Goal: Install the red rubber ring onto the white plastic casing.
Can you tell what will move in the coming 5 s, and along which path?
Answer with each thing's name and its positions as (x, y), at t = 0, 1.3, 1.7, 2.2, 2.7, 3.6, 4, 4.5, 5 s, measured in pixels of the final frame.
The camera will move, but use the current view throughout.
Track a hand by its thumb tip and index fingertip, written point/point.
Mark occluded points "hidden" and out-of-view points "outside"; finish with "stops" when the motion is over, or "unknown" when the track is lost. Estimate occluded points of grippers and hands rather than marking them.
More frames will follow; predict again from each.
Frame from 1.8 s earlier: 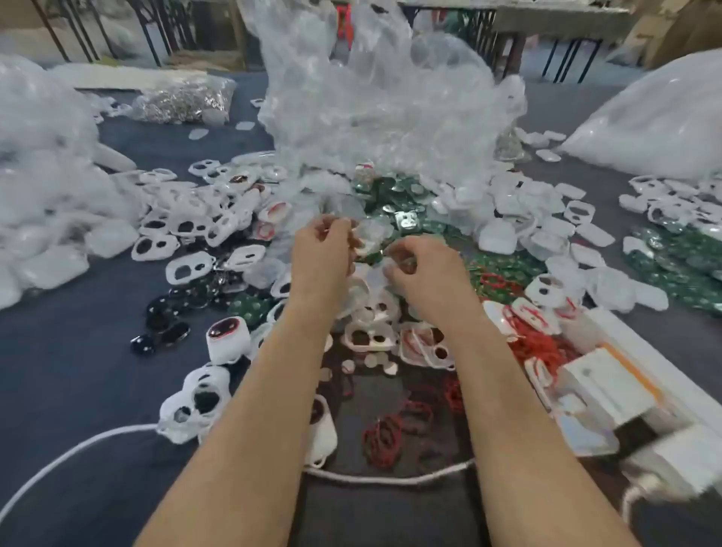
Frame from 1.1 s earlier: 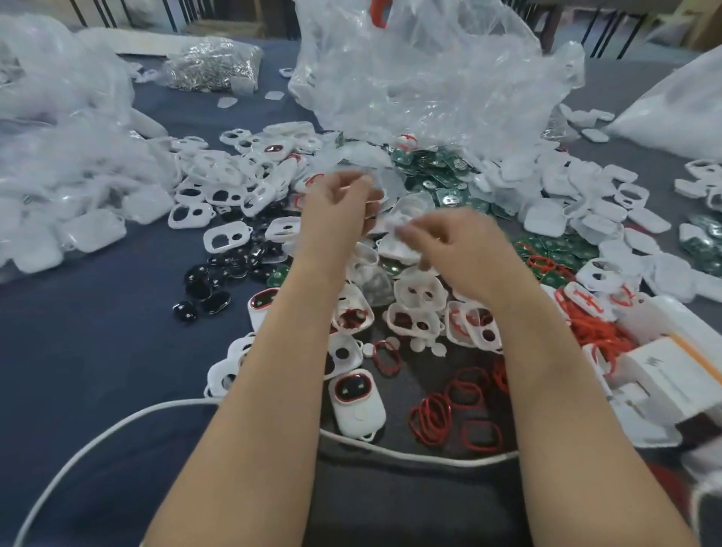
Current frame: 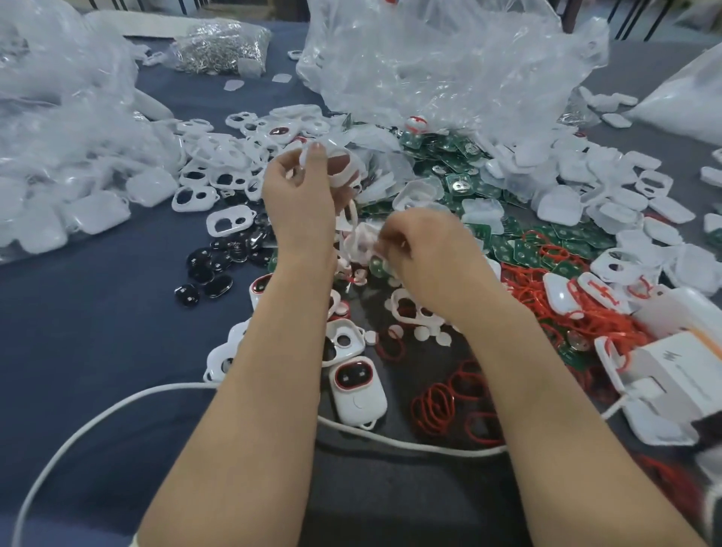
white plastic casing with two holes: (336, 166) (421, 187) (420, 191) (422, 190) (426, 196) stops
red rubber ring: (390, 344) (430, 203) (430, 207) (429, 207) (429, 208) (426, 211) stops
left hand: (313, 142)/(311, 151) (423, 195)/(427, 182) (429, 195)/(431, 184) (426, 190)/(431, 181) (420, 193)/(432, 185) (427, 206)/(435, 188) (415, 195)/(429, 181) (423, 195)/(439, 180) (414, 197)/(423, 181)
right hand: (376, 232)/(379, 239) (437, 188)/(440, 194) (438, 188)/(442, 196) (436, 188)/(441, 197) (439, 194)/(443, 200) (438, 200)/(436, 207) (444, 196)/(445, 202) (441, 198)/(442, 204) (439, 200)/(439, 205)

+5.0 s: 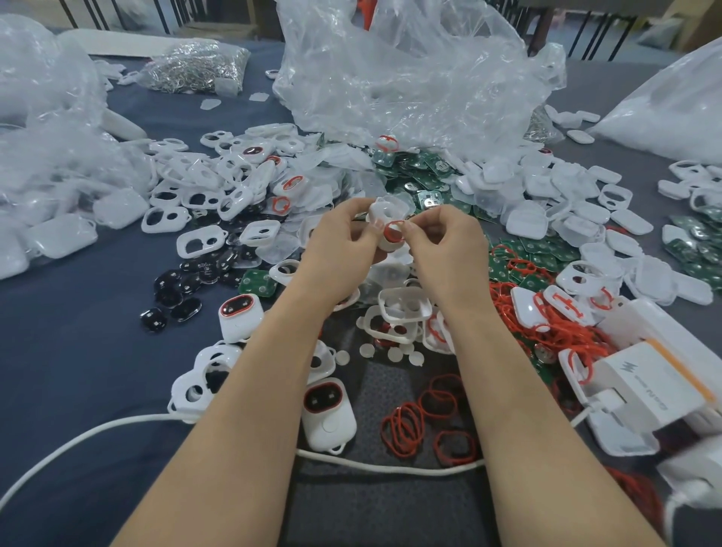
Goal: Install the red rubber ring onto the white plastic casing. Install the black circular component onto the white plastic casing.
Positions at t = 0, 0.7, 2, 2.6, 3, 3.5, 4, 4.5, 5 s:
white plastic casing with two holes: (389, 220) (385, 221) (384, 207) (289, 182) (306, 177) (326, 171) (369, 202) (363, 190) (401, 191)
red rubber ring: (394, 231) (389, 233) (387, 217) (305, 189) (327, 197) (351, 207) (374, 215) (364, 203) hidden
black oval component: hidden hidden hidden hidden hidden (369, 192) (400, 202) (399, 217) (406, 206)
left hand: (380, 216)/(388, 200) (392, 232)/(388, 201) (380, 218)/(390, 206) (286, 165)/(291, 173) (91, 149)/(129, 163) (321, 164)/(303, 161) (358, 196)/(364, 196) (348, 195)/(353, 189) (388, 211)/(395, 198)
right hand: (405, 218)/(406, 223) (401, 223)/(400, 229) (382, 216)/(392, 216) (341, 199)/(333, 191) (214, 273)/(203, 280) (384, 196)/(375, 187) (400, 208)/(403, 200) (408, 215)/(390, 197) (418, 199)/(421, 201)

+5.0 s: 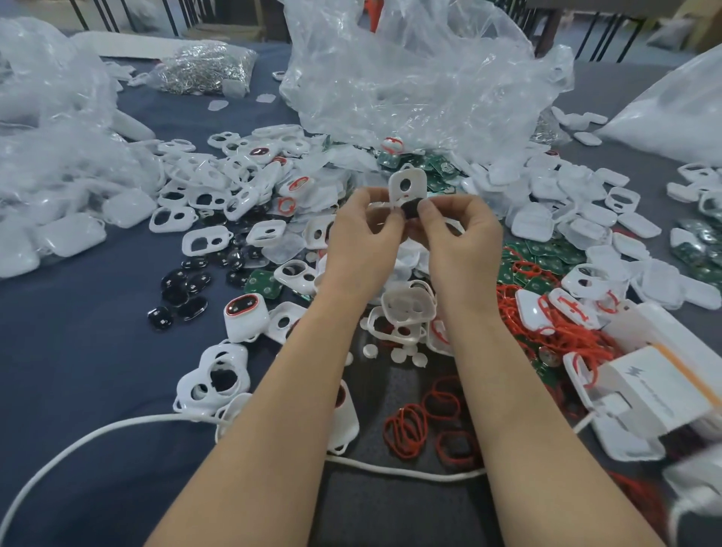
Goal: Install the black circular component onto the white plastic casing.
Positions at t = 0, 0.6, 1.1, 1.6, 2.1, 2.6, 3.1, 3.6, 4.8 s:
white plastic casing with two holes: (407, 193) (412, 197) (409, 208) (411, 206) (260, 123) (186, 77) (203, 123) (311, 166) (173, 126)
black oval component: (412, 209) (407, 210) (407, 222) (404, 218) (273, 138) (203, 97) (217, 138) (319, 177) (191, 141)
white casing with red-rimmed black face: (342, 415) (342, 415) (342, 415) (342, 415) (307, 362) (318, 341) (329, 322) (339, 303) (339, 303)
empty white casing shell: (284, 320) (284, 320) (284, 320) (284, 320) (291, 313) (238, 317) hidden hidden hidden
left hand: (394, 213)/(401, 200) (398, 214)/(404, 201) (399, 223)/(406, 212) (401, 207)/(406, 203) (262, 132)/(254, 128) (197, 93)/(184, 86) (211, 133)/(197, 129) (316, 174)/(309, 170) (188, 142)/(179, 138)
right hand: (424, 201)/(426, 204) (418, 204)/(418, 199) (411, 220)/(418, 217) (412, 208)/(418, 223) (277, 348)/(274, 284) (213, 406)/(188, 346) (318, 247)/(310, 222) (409, 213)/(394, 202) (259, 259)/(243, 266)

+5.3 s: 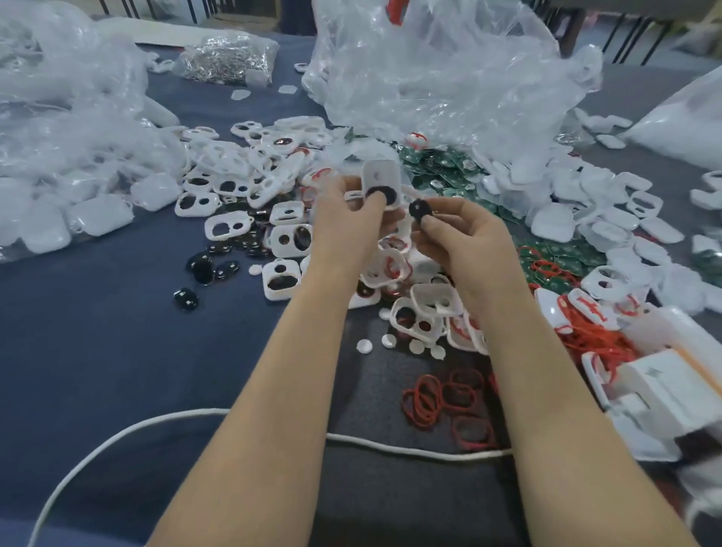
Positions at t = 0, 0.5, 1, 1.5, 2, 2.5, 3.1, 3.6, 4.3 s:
white plastic casing with two holes: (381, 184) (396, 195) (351, 179) (345, 179) (371, 184) (405, 196) (412, 190) (430, 223) (412, 221)
black oval component: (382, 196) (396, 206) (356, 191) (349, 191) (363, 191) (409, 193) (415, 187) (417, 199) (420, 216)
black oval component: (420, 210) (435, 196) (435, 225) (402, 253) (362, 287) hidden hidden hidden hidden
left hand: (379, 194)/(377, 185) (396, 208)/(390, 196) (357, 189)/(346, 181) (350, 189)/(343, 181) (369, 188)/(360, 186) (383, 192)/(402, 179) (405, 183)/(401, 174) (428, 205)/(431, 208) (413, 190)/(426, 208)
right hand: (422, 224)/(419, 208) (438, 204)/(442, 190) (444, 220)/(437, 202) (369, 353)/(360, 330) (363, 271)/(376, 271) (409, 209)/(421, 188) (433, 195)/(430, 190) (436, 200)/(423, 207) (416, 217)/(420, 192)

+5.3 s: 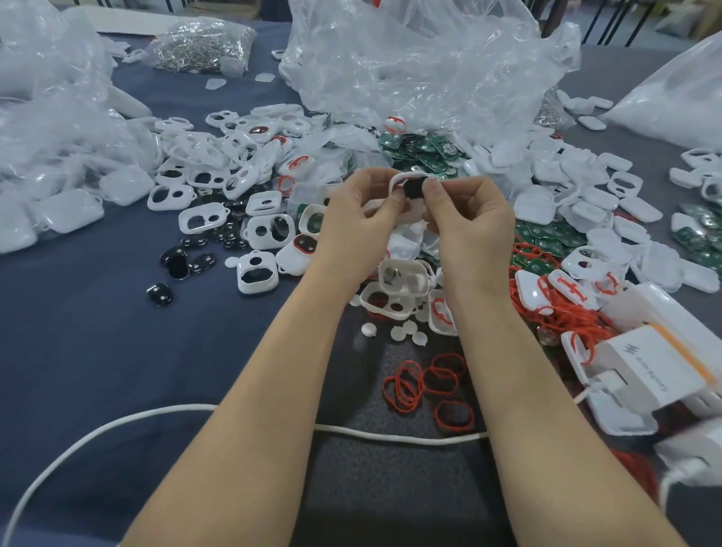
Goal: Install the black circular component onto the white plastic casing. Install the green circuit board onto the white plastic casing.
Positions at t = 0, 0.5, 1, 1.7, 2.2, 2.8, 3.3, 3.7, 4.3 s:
white plastic casing with two holes: (408, 194) (382, 196) (395, 210) (393, 212) (391, 210) (401, 209) (405, 211) stops
red rubber ring: hidden (380, 189) (397, 199) (393, 200) (390, 199) hidden hidden hidden hidden
black oval component: (414, 188) (429, 304) (429, 304) (429, 304) (415, 255) (398, 199) (404, 200) stops
left hand: (399, 194)/(405, 181) (376, 192)/(376, 187) (395, 204)/(396, 200) (390, 205)/(393, 202) (392, 204)/(388, 195) (394, 211)/(408, 189) stops
right hand: (429, 179)/(434, 189) (442, 191)/(442, 194) (428, 182)/(424, 228) (432, 229)/(415, 233) (421, 245)/(430, 253) (405, 193)/(421, 201) (408, 197)/(409, 207) (407, 201)/(410, 213) (409, 200)/(413, 212)

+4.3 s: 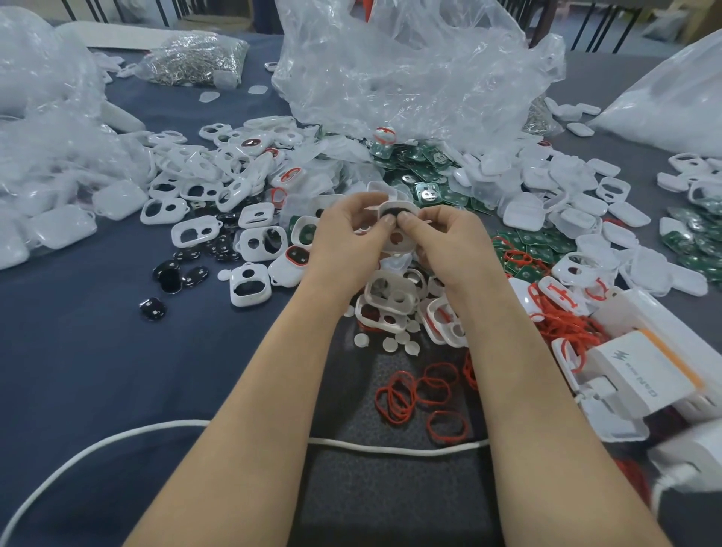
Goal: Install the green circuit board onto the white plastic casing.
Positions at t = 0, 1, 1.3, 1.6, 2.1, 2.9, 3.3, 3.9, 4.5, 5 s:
white plastic casing with two holes: (398, 224) (391, 219) (400, 213) (445, 198) (414, 211) (363, 191) (370, 191) (387, 186) (392, 187) (389, 179)
black oval component: (396, 213) (389, 208) (401, 203) (450, 183) (411, 184) (358, 186) (365, 184) (383, 181) (387, 182) (384, 173)
small white round button: hidden hidden hidden hidden hidden (419, 193) (401, 209) (398, 200) hidden hidden
left hand: (389, 219)/(394, 201) (379, 206)/(380, 205) (393, 209)/(403, 194) (386, 184)/(406, 175) (395, 174)/(403, 189) (363, 199)/(359, 192) (371, 206)/(363, 194) (390, 205)/(385, 195) (389, 209)/(390, 195) (388, 198)/(388, 186)
right hand: (398, 211)/(402, 222) (395, 207)/(396, 217) (409, 198)/(399, 212) (418, 205)/(415, 195) (418, 202)/(399, 221) (421, 191)/(417, 190) (408, 192)/(410, 188) (403, 194)/(406, 193) (400, 192)/(404, 195) (402, 187)/(415, 187)

